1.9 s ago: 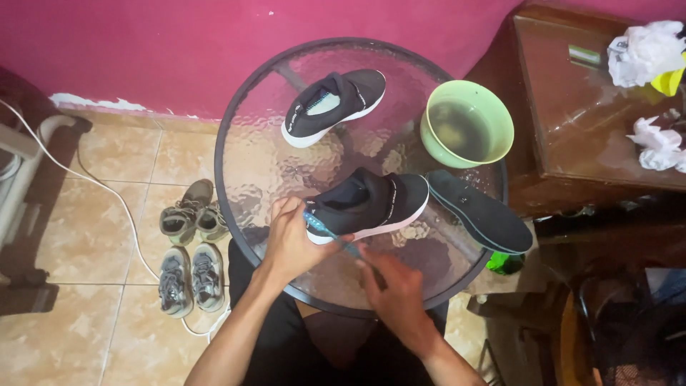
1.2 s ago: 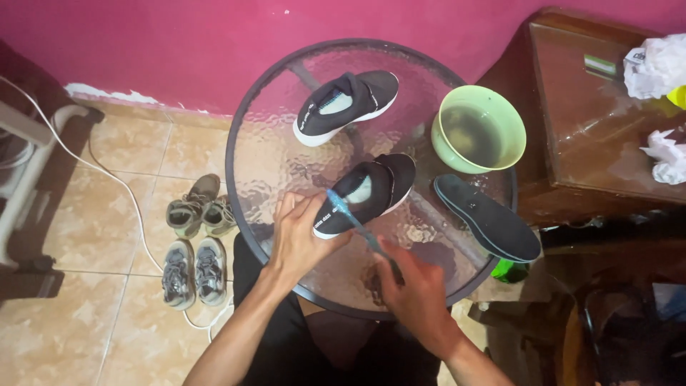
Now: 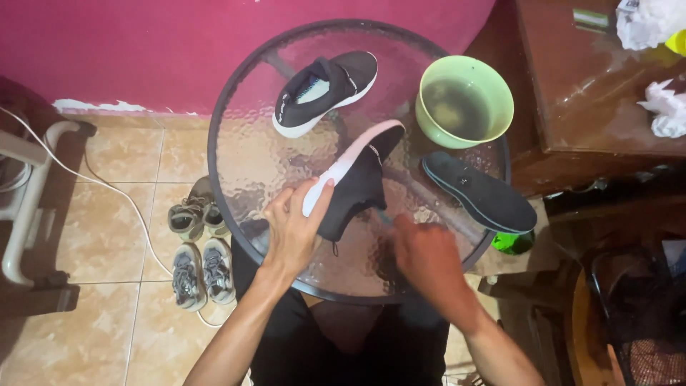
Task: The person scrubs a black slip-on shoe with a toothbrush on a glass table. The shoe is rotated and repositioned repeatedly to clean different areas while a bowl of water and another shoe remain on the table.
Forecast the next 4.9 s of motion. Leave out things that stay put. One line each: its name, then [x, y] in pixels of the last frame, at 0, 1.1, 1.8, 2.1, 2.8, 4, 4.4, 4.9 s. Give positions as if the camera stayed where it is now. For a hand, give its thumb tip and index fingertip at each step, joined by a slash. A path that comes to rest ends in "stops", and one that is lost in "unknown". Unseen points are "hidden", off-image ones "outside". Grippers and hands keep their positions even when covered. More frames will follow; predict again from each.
black slip-on shoe with white and pink sole: [353, 182] [350, 176] [343, 177] [346, 178] [345, 176] [342, 200] [334, 195] [327, 191]
blue toothbrush: [386, 220] [382, 227] [378, 231] [386, 226] [371, 240] [386, 213] [359, 180] [365, 187]
left hand: [312, 205]/[331, 184] [296, 220]/[326, 180] [303, 232]/[319, 180] [318, 211]/[325, 181] [316, 218]/[323, 181] [341, 238]/[310, 221] [340, 228]/[305, 214] [329, 221]/[296, 210]
right hand: [394, 236]/[401, 236] [396, 238]/[384, 231] [397, 258]/[387, 252] [387, 240]/[384, 233] [377, 249]/[376, 251] [407, 238]/[396, 233] [371, 193]/[361, 185] [390, 205]/[369, 203]

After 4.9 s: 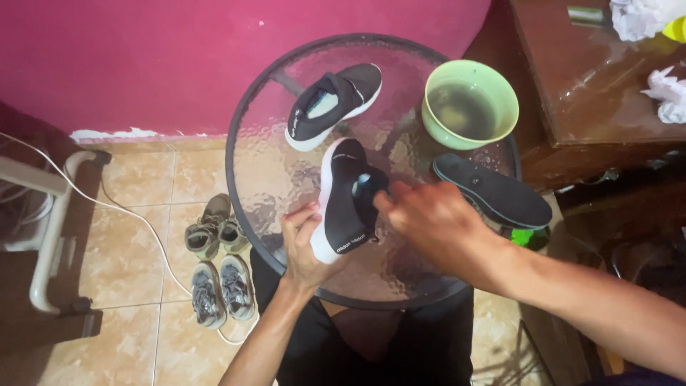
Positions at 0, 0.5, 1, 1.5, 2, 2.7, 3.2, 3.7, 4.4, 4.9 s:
black slip-on shoe with white and pink sole: [346, 199] [346, 203] [353, 201] [356, 202] [366, 204] [369, 203] [372, 206] [379, 190] stops
blue toothbrush: [383, 193] [391, 194] [414, 178] [419, 200] [431, 229] [419, 236] [422, 232] [425, 263] [436, 227] [430, 225]
left hand: [349, 228]/[318, 219] [357, 235]/[319, 223] [356, 238]/[327, 216] [343, 237]/[334, 221] [363, 249]/[350, 231] [359, 241]/[351, 224] [366, 258]/[356, 235] [350, 227]/[359, 214] [355, 219]/[366, 201] [351, 222]/[368, 202]
right hand: [408, 209]/[388, 208] [413, 220]/[402, 213] [442, 192]/[427, 166] [442, 218]/[440, 213] [456, 255]/[451, 250] [438, 255]/[436, 243] [454, 253]/[456, 246] [433, 272]/[430, 268] [450, 233]/[454, 255] [451, 247]/[434, 250]

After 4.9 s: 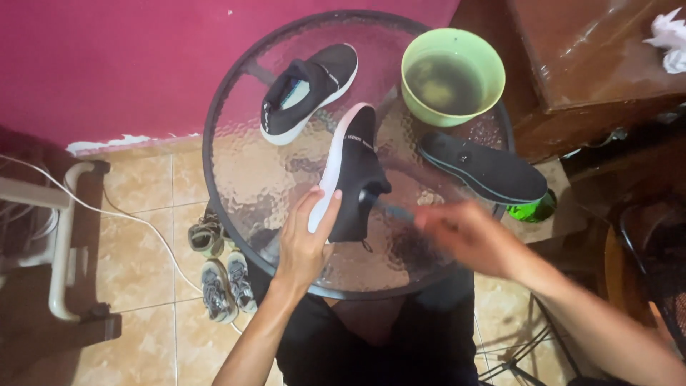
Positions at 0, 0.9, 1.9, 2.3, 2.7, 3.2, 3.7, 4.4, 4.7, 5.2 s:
black slip-on shoe with white and pink sole: [349, 176] [354, 180] [343, 187] [335, 186] [347, 189] [351, 191] [351, 187] [350, 179] [346, 178] [336, 169]
blue toothbrush: [405, 213] [406, 228] [358, 254] [396, 200] [402, 178] [408, 177] [394, 204] [391, 185] [389, 177] [388, 151]
left hand: [324, 217]/[339, 196] [329, 220]/[344, 198] [325, 232]/[307, 206] [324, 227]/[316, 203] [331, 240]/[335, 206] [323, 225]/[338, 207] [320, 228]/[335, 209] [318, 225]/[332, 201] [319, 222]/[325, 197] [314, 222]/[307, 190]
right hand: [428, 235]/[411, 239] [412, 241]/[420, 248] [399, 262]/[367, 241] [414, 221]/[404, 215] [412, 191]/[408, 182] [413, 195]/[424, 194] [382, 211]/[386, 207] [406, 171]/[404, 156] [389, 193]/[392, 188] [399, 172]/[403, 165]

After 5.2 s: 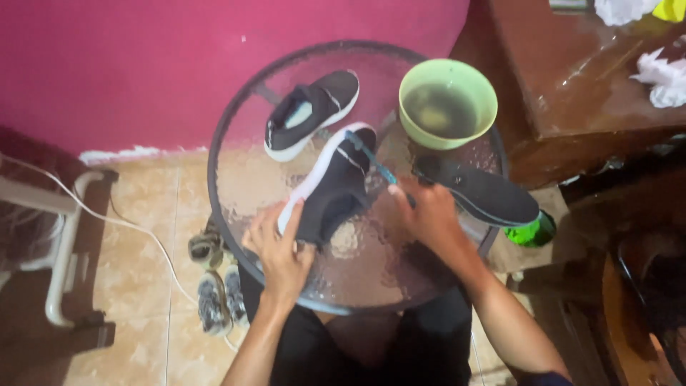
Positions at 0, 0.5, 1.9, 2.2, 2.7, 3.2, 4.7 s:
black slip-on shoe with white and pink sole: [330, 186] [326, 191] [319, 197] [319, 196] [312, 190] [322, 193] [322, 188]
blue toothbrush: [383, 170] [398, 192] [357, 267] [356, 240] [334, 265] [373, 237] [401, 197]
left hand: [308, 236]/[301, 204] [292, 210]/[282, 209] [289, 217]/[270, 246] [288, 216]/[268, 247] [282, 214]/[270, 246] [288, 220]/[286, 231] [279, 215]/[282, 211]
right hand: [392, 191]/[397, 185] [405, 214]/[407, 203] [362, 271]/[357, 277] [370, 263]/[370, 248] [356, 279]/[354, 268] [376, 253]/[381, 247] [408, 220]/[411, 211]

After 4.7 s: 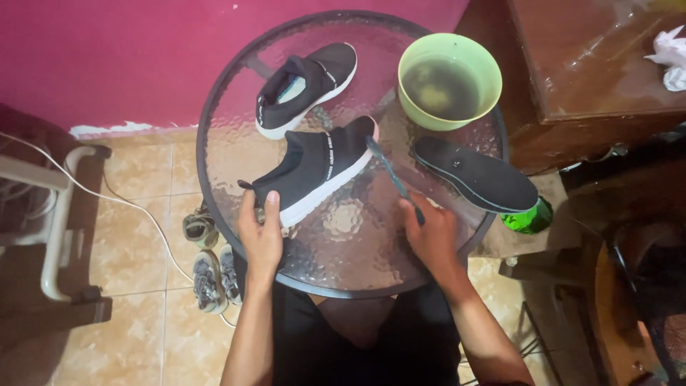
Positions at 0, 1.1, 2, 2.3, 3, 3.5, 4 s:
black slip-on shoe with white and pink sole: [315, 169] [353, 192] [343, 189] [351, 195] [327, 202] stops
blue toothbrush: [397, 181] [411, 183] [389, 197] [368, 206] [342, 220] [327, 254] [327, 243]
left hand: [269, 196]/[272, 192] [329, 222]/[321, 206] [319, 219]/[276, 177] [322, 231]/[283, 179] [325, 229]/[254, 178] [302, 227]/[244, 182] [303, 224]/[245, 182]
right hand: [402, 206]/[406, 196] [413, 204]/[417, 197] [395, 215]/[398, 213] [377, 224]/[380, 222] [350, 243]/[352, 242] [328, 266]/[327, 266] [334, 260]/[333, 264]

